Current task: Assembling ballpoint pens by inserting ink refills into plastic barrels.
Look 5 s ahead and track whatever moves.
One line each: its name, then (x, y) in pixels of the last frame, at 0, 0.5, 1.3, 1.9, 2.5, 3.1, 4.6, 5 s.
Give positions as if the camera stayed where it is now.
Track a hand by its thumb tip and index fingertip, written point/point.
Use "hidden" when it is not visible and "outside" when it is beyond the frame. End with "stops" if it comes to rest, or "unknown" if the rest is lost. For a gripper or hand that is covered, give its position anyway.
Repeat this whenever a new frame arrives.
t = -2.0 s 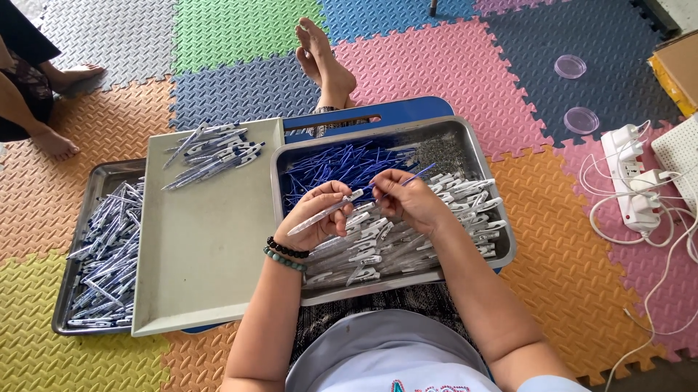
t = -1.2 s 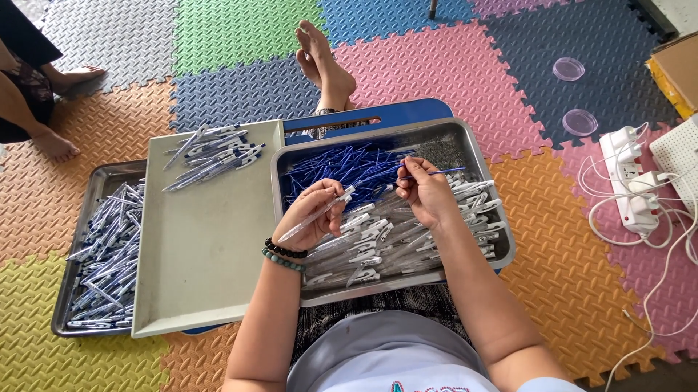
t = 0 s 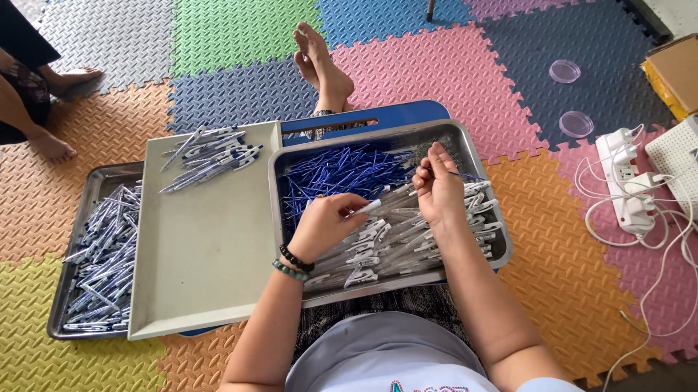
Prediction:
blue ink refill: (452, 173) (440, 166) (437, 167) (425, 159) (424, 166) (414, 169) (398, 183) (401, 181)
clear pen with white clip: hidden hidden hidden (208, 163) (345, 181) (360, 194) (362, 201) (364, 203)
small pile of assembled pens: (211, 157) (211, 157) (218, 171) (224, 175) (214, 177) stops
left hand: (366, 220)/(366, 205) (261, 156)/(262, 145) (214, 162)/(207, 148) (202, 179)/(197, 168) (353, 179)/(346, 153) (360, 187)/(357, 170) (361, 190)/(360, 169) (360, 193)/(360, 168)
right hand: (433, 148)/(433, 145) (413, 162)/(420, 146) (410, 166)/(414, 153) (402, 164)/(401, 162) (396, 167)/(397, 164) (382, 173)/(388, 169) (368, 183)/(375, 175) (373, 181)/(381, 179)

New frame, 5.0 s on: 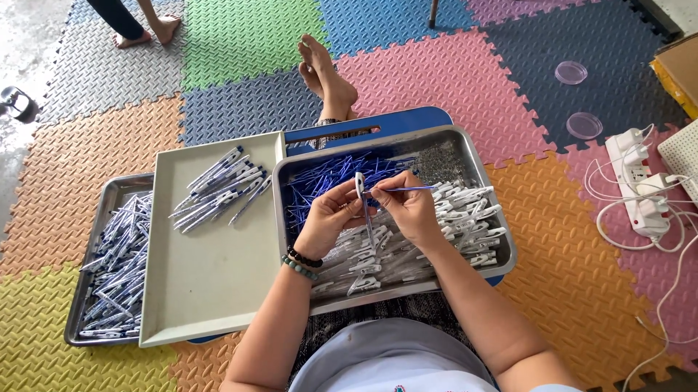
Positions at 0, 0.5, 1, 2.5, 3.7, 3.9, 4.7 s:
blue ink refill: (401, 189) (398, 194) (396, 196) (422, 183) (406, 195) (419, 189) (420, 188)
clear pen with white clip: (365, 211) (365, 211) (364, 212) (368, 229) (361, 233) (360, 230) (329, 219)
left hand: (362, 201)/(362, 177) (364, 201)/(360, 179) (365, 201)/(361, 182) (371, 227)/(379, 201) (366, 224)/(372, 187) (364, 219)/(372, 195) (343, 202)/(354, 195)
right hand: (373, 190)/(382, 188) (369, 196)/(381, 193) (366, 197)/(378, 196) (390, 177)/(382, 176) (374, 189)/(373, 177) (386, 176)/(380, 173) (389, 180)/(382, 182)

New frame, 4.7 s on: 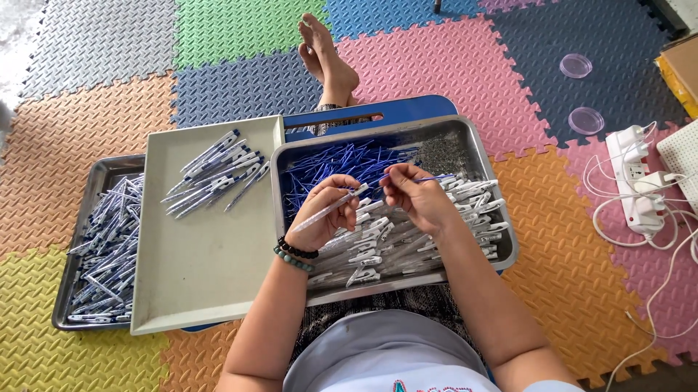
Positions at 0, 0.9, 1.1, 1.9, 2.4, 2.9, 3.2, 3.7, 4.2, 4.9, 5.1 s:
blue ink refill: (424, 179) (439, 178) (462, 177) (432, 181) (457, 152) (449, 151) (442, 159) (436, 163) (424, 171) (407, 180) (407, 181)
clear pen with white clip: (330, 208) (339, 207) (311, 198) (360, 220) (342, 213) (340, 218) (340, 218) hidden hidden hidden hidden
clear pen with white clip: hidden hidden hidden hidden hidden hidden hidden (248, 177) (356, 187) (369, 198) (368, 198)
left hand: (345, 190)/(357, 183) (355, 182)/(361, 190) (325, 172)/(336, 178) (372, 199)/(371, 180) (365, 212)/(366, 194) (260, 178)/(254, 166) (261, 181)/(255, 170) (261, 182)/(253, 175) (354, 173)/(356, 156) (370, 194)/(370, 168) (370, 194)/(370, 167)
right hand: (393, 169)/(386, 171) (411, 158)/(406, 159) (444, 148)/(439, 148) (391, 171)/(392, 169) (430, 154)/(436, 147) (425, 153)/(425, 155) (415, 157)/(416, 155) (407, 163)/(409, 158) (391, 172)/(396, 167) (379, 181)/(383, 177) (378, 182)/(382, 178)

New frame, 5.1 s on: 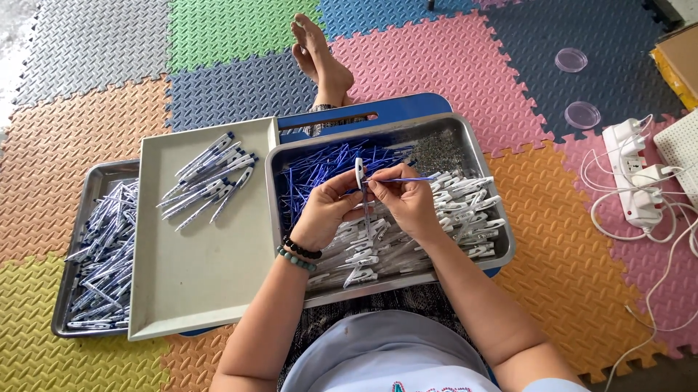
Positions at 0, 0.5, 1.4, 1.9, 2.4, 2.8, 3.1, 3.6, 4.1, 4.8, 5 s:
blue ink refill: (401, 180) (400, 180) (414, 170) (417, 170) (433, 166) (406, 177) (405, 178) (425, 170) (419, 177) (425, 169) (460, 160)
clear pen with white clip: (363, 198) (365, 199) (367, 205) (367, 214) (359, 223) (347, 222) (345, 202) (330, 217) (348, 206) (348, 208) (357, 210)
left hand: (365, 193)/(364, 167) (368, 194)/(365, 168) (370, 200)/(372, 177) (371, 214)/(377, 190) (362, 219)/(374, 183) (356, 202)/(370, 187) (350, 191)/(364, 184) (344, 194)/(352, 191) (359, 191)/(364, 197) (359, 202)/(367, 190) (369, 216)/(371, 172)
right hand: (372, 181)/(377, 177) (370, 182)/(376, 178) (386, 168)/(384, 164) (384, 170)/(382, 173) (408, 155)/(399, 151) (373, 179)/(362, 168) (373, 180)/(361, 177) (387, 170)/(386, 159) (380, 172)/(384, 157) (385, 169)/(382, 167) (425, 146)/(438, 128)

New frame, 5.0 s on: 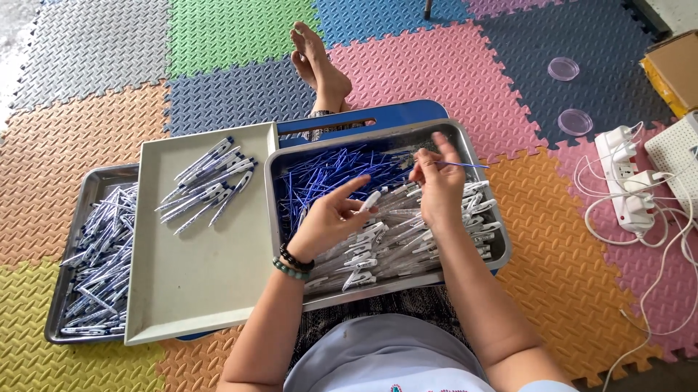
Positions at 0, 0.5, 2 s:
blue ink refill: (456, 164) (441, 153) (400, 184)
clear pen with white clip: (356, 213) (331, 224) hidden
left hand: (367, 218)/(370, 176) (297, 179)/(300, 167) (352, 189)/(356, 168)
right hand: (422, 151)/(435, 133) (414, 157)/(420, 143) (369, 185)/(378, 181)

